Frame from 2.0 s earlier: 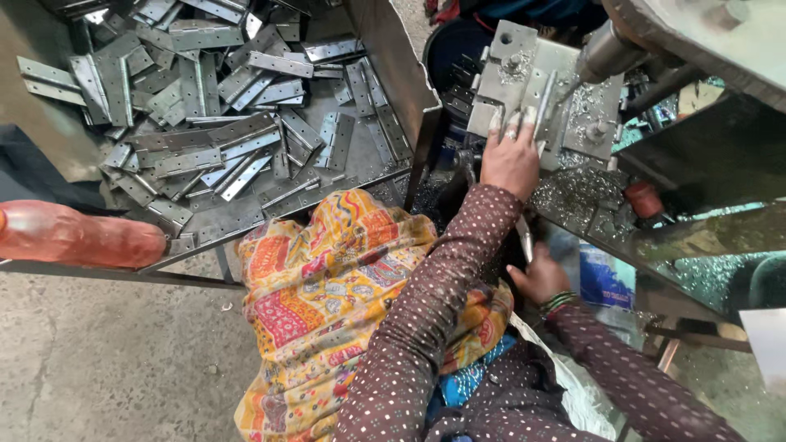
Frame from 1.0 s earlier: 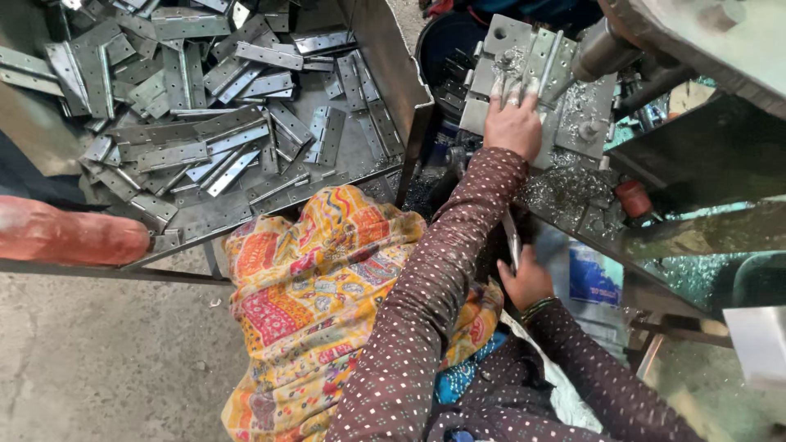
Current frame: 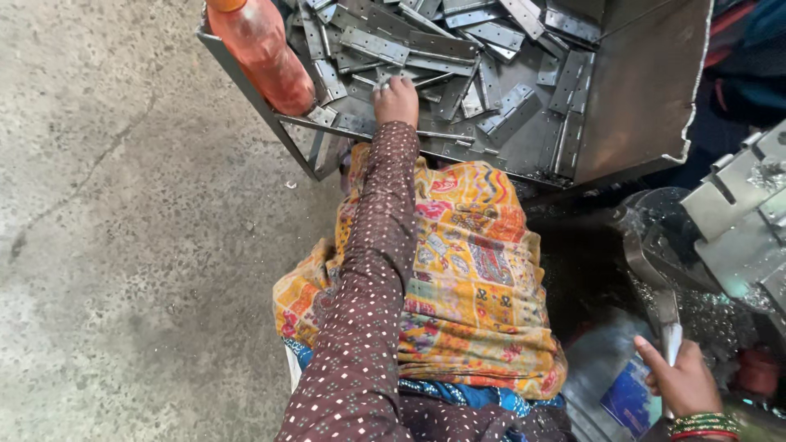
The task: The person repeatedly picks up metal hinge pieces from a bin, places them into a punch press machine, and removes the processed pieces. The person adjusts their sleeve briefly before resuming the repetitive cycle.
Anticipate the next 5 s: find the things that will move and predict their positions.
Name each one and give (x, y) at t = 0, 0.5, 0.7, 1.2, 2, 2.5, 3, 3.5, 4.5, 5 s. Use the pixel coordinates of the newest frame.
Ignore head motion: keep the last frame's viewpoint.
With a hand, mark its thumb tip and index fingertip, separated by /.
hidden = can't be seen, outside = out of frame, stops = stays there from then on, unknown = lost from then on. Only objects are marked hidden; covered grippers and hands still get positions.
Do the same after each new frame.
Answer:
metal machine lever handle: (664, 307) (670, 307) (667, 308) (671, 314) (626, 312) (663, 313) (670, 315) (639, 313) (701, 348) (701, 348)
steel hinge: (399, 81) (549, 109) (712, 180) (749, 253) (757, 234) (765, 215) (784, 216) outside (736, 271) (716, 213)
left hand: (401, 87)/(401, 87) (517, 135)/(529, 111) (685, 219)/(696, 202) (719, 285)/(713, 263) (722, 254)/(724, 241) (725, 245)/(719, 235) (728, 252)/(727, 242) (730, 249)/(725, 241) (702, 293)/(719, 278) (762, 258)/(785, 244)
right hand: (640, 340)/(660, 357) (629, 329)/(656, 342) (628, 327)/(659, 342) (626, 325)/(667, 331) (590, 331)/(619, 335) (613, 328)/(651, 336) (614, 332)/(656, 336) (598, 332)/(640, 333) (714, 339)/(781, 354) (722, 345)/(785, 363)

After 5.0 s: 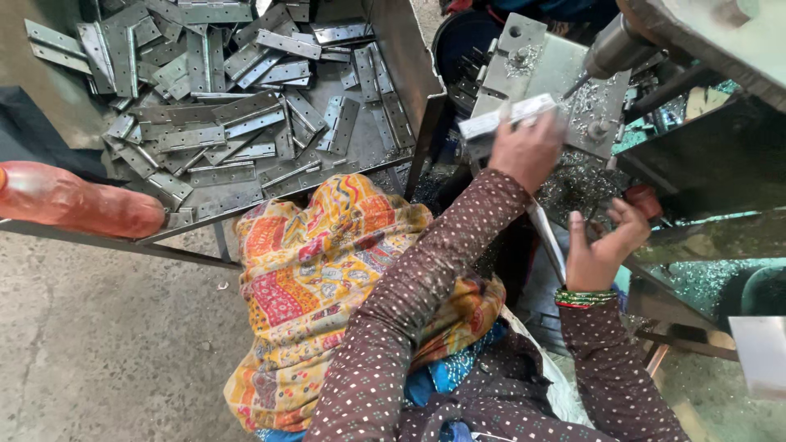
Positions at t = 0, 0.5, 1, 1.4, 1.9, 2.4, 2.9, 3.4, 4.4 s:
metal machine lever handle: (543, 228) (543, 228) (527, 229) (517, 237) (529, 223) (545, 212) (525, 228) (515, 224) (523, 205)
steel hinge: (507, 123) (545, 128) (544, 128) (546, 127) (550, 103) (557, 93) (559, 90) (554, 62) (554, 72)
left hand: (555, 137)/(561, 118) (544, 158)/(532, 138) (531, 157)/(526, 148) (531, 156)/(528, 139) (538, 136)/(535, 132) (543, 142)/(541, 131) (542, 146)/(539, 138) (545, 123)/(538, 120) (303, 152)/(299, 146)
right hand: (569, 218)/(612, 206) (557, 224)/(588, 207) (511, 257)/(545, 238) (504, 264)/(527, 254) (515, 253)/(547, 240) (527, 246)/(559, 236) (514, 255)/(545, 243) (505, 262)/(532, 248) (536, 239)/(565, 226)

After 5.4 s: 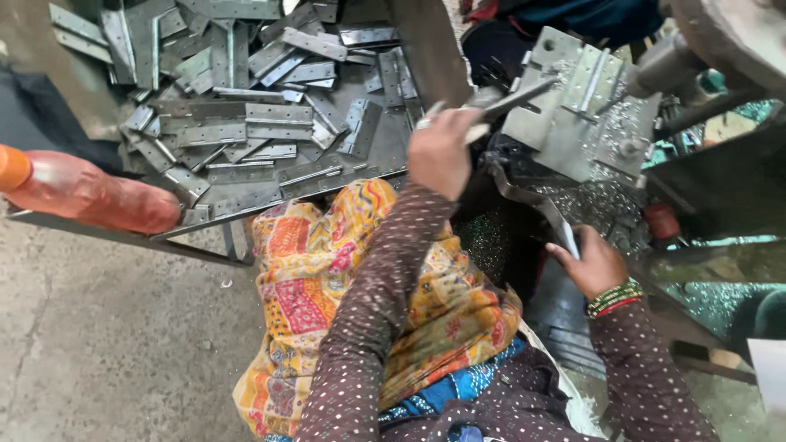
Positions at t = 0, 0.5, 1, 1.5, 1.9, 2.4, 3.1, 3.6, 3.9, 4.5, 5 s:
metal machine lever handle: (551, 215) (569, 222) (569, 229) (541, 245) (539, 241) (563, 231) (542, 238) (573, 246) (573, 246) (573, 246) (556, 240)
steel hinge: (501, 104) (572, 143) (584, 147) (583, 140) (585, 119) (597, 106) (604, 85) (578, 147) (586, 191) (548, 139) (578, 137)
left hand: (457, 138)/(473, 115) (553, 174)/(546, 130) (564, 183)/(560, 162) (561, 177)/(560, 162) (572, 153)/(565, 144) (576, 150)/(573, 141) (579, 126)/(573, 128) (562, 189)/(561, 173) (572, 201)/(577, 186) (570, 174)/(543, 149) (570, 159)/(568, 142)
right hand: (552, 248)/(576, 232) (553, 247)/(580, 238) (543, 254)/(582, 239) (523, 284)/(549, 273) (526, 272)/(556, 260) (538, 265)/(574, 255) (525, 270)/(555, 262) (579, 240)/(611, 223) (603, 235)/(641, 226) (613, 234)/(633, 226) (544, 255)/(581, 236)

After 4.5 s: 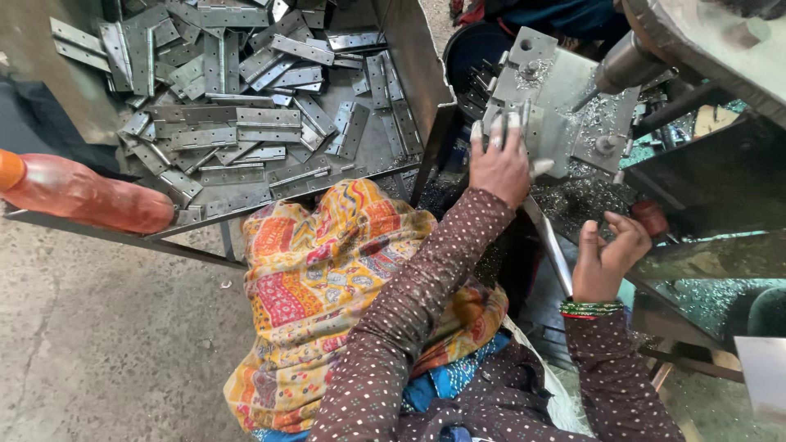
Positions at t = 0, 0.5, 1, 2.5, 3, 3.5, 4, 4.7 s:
metal machine lever handle: (544, 231) (535, 232) (541, 225) (524, 243) (541, 223) (531, 225) (518, 204) (518, 200)
steel hinge: (524, 133) (554, 129) (556, 129) (568, 100) (576, 78) (566, 70) stops
steel hinge: (348, 129) (348, 129) (348, 129) (348, 129) (348, 129) (348, 129) (343, 109) (368, 118)
left hand: (546, 166)/(520, 143) (545, 151)/(544, 135) (545, 153)/(545, 141) (554, 150)/(553, 138) (555, 138)/(551, 133) (507, 147)/(506, 124) (356, 119)/(359, 108) (375, 124)/(373, 107)
right hand: (587, 224)/(607, 215) (526, 248)/(561, 228) (522, 256)/(555, 244) (512, 270)/(540, 255) (525, 259)/(557, 253) (518, 253)/(548, 252) (521, 243)/(547, 243) (525, 244)/(549, 242)

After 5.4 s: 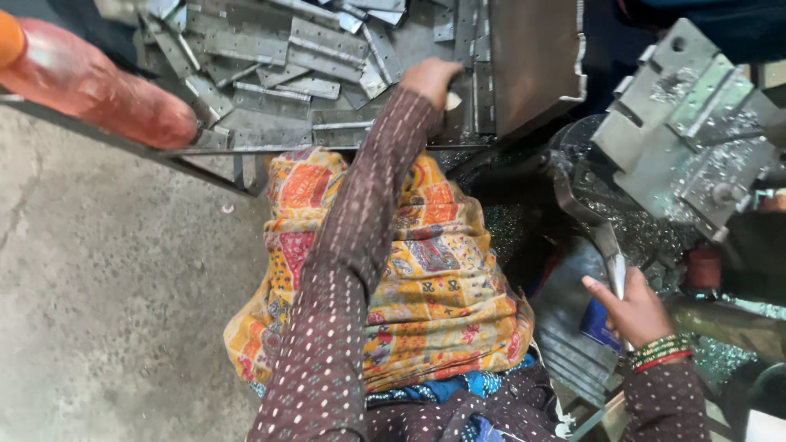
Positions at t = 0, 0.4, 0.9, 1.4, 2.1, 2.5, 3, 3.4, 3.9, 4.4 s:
metal machine lever handle: (608, 243) (630, 270) (635, 285) (587, 267) (628, 278) (648, 293) (600, 285) (630, 279) (617, 277) (596, 278)
steel hinge: (710, 101) (710, 101) (710, 101) (703, 82) hidden hidden hidden hidden hidden hidden
steel hinge: (445, 80) (569, 150) (682, 185) (658, 172) (674, 158) (694, 171) (690, 151) (697, 155) (701, 153) (715, 130)
left hand: (444, 80)/(459, 65) (541, 176)/(554, 166) (653, 219)/(656, 186) (635, 187)/(627, 169) (635, 161)/(639, 141) (658, 208)/(657, 190) (660, 185)/(655, 174) (659, 186)/(654, 177) (666, 182)/(660, 172) (668, 180)/(666, 172)
right hand: (587, 280)/(613, 286) (583, 286)/(613, 292) (578, 285)/(614, 282) (542, 292)/(578, 282) (576, 289)/(616, 286) (589, 291)/(625, 294) (561, 292)/(590, 291) (578, 286)/(621, 284) (569, 289)/(611, 283) (557, 292)/(589, 287)

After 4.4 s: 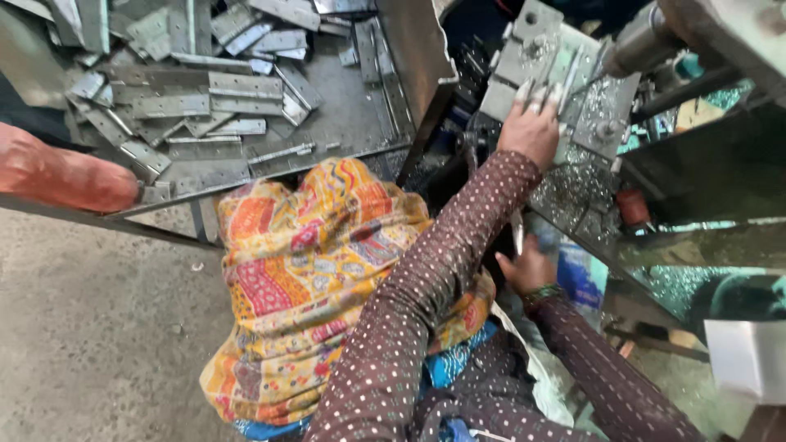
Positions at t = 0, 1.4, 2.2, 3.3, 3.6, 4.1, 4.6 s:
metal machine lever handle: (516, 223) (543, 231) (543, 231) (543, 231) (543, 231) (514, 229) (528, 220)
steel hinge: (566, 79) (553, 93) (511, 99) (548, 131) (545, 141) (555, 119) (553, 104)
left hand: (550, 129)/(548, 123) (535, 148)/(532, 142) (536, 136)/(546, 104) (555, 163)/(533, 156) (550, 172)/(538, 144) (542, 139)/(544, 126) (545, 139)/(539, 129)
right hand: (501, 253)/(527, 242) (550, 213)/(581, 200) (574, 213)/(601, 205) (553, 218)/(574, 208) (554, 219)/(574, 209) (500, 251)/(533, 229) (511, 246)/(542, 236)

